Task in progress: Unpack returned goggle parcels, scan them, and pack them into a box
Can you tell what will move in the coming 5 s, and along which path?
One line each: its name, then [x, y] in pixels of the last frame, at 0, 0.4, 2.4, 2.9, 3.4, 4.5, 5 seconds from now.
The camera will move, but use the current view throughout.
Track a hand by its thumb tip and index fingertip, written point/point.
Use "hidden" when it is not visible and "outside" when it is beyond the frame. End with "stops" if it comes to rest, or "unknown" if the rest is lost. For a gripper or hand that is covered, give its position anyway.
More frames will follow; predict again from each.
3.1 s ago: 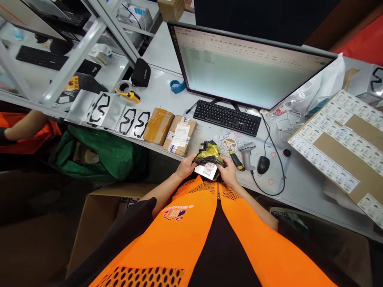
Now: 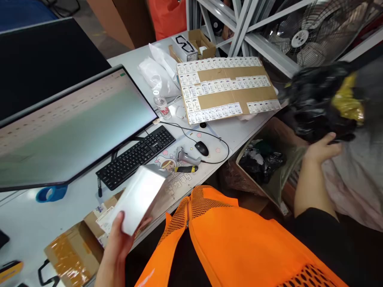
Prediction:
white goggle box: [142, 198] [147, 189] outside outside outside stops
grey barcode scanner: [187, 157] [187, 157] [187, 154] [185, 156] [167, 157] hidden [182, 157]
cardboard parcel with yellow tape: [73, 254] [73, 254] [73, 254] [73, 254] [73, 254] [77, 253] [51, 286]
left hand: [130, 206]/[134, 195] [145, 206]/[153, 204] outside outside outside [100, 242]/[58, 265] outside
right hand: [327, 134]/[319, 134] [239, 151]/[237, 151] [186, 159]/[191, 147] [187, 162]/[192, 150] [167, 160]/[167, 151] [156, 160]/[155, 153] [183, 155]/[182, 149]

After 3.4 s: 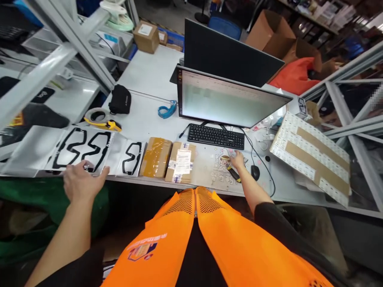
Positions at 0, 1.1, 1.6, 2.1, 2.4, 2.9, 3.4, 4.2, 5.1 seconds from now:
grey barcode scanner: [232, 155] hidden [242, 164] [240, 165] [243, 167] [242, 165] [242, 162] hidden [242, 163]
cardboard parcel with yellow tape: [156, 157] [156, 155] [159, 159] [216, 164] [214, 166] [212, 165] [212, 165] [211, 164] [218, 166]
left hand: [107, 167]/[86, 161] [168, 162]/[144, 150] [162, 172]/[128, 156] [213, 174]/[196, 157] [216, 176]/[200, 161] [213, 172]/[198, 160] [213, 172]/[197, 160] [212, 172]/[197, 160] [208, 177]/[214, 158]
right hand: [231, 156]/[234, 151] [225, 149]/[226, 145] [245, 164]/[245, 159] [241, 174]/[246, 167] [244, 175]/[242, 175] [244, 174]/[242, 173] [242, 168]/[245, 162] [229, 149]/[228, 143] [230, 162]/[229, 165]

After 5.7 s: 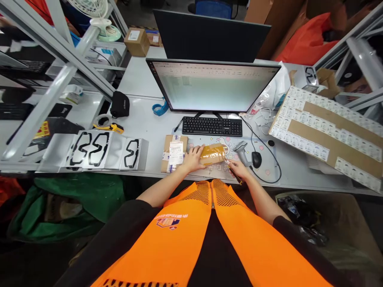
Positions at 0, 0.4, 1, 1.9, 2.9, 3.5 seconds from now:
cardboard parcel with yellow tape: [212, 155] [208, 164] [211, 166] [197, 165] [208, 167] [206, 169]
yellow and black utility knife: [236, 173] [230, 179] [231, 182] [219, 165] [234, 168] hidden
left hand: [206, 166]/[203, 145] [212, 179]/[211, 165] [205, 177]/[203, 154] [200, 176]/[194, 153] [195, 175]/[200, 173] [201, 176]/[206, 175]
right hand: [226, 163]/[224, 161] [228, 166]/[227, 169] [225, 167]/[224, 169] [198, 164]/[198, 161] [231, 158]/[232, 160] [214, 166]/[212, 155]

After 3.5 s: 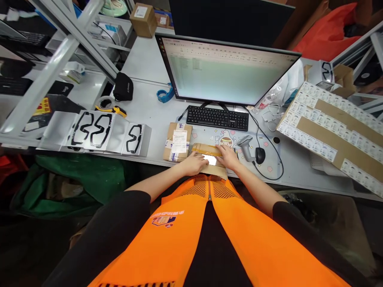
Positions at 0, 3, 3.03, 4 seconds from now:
cardboard parcel with yellow tape: [209, 159] [218, 154] [217, 155] [216, 151]
left hand: [203, 166]/[208, 166] [195, 146]/[200, 148] [195, 146]/[200, 149] [195, 149]/[202, 153]
right hand: [216, 157]/[216, 146] [232, 150]/[232, 148] stops

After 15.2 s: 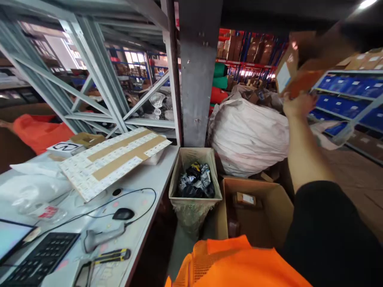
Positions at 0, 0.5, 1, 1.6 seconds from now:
right hand: [285, 93]/[306, 88] [157, 217]/[158, 216] [111, 243]/[111, 229] [90, 262]/[98, 247]

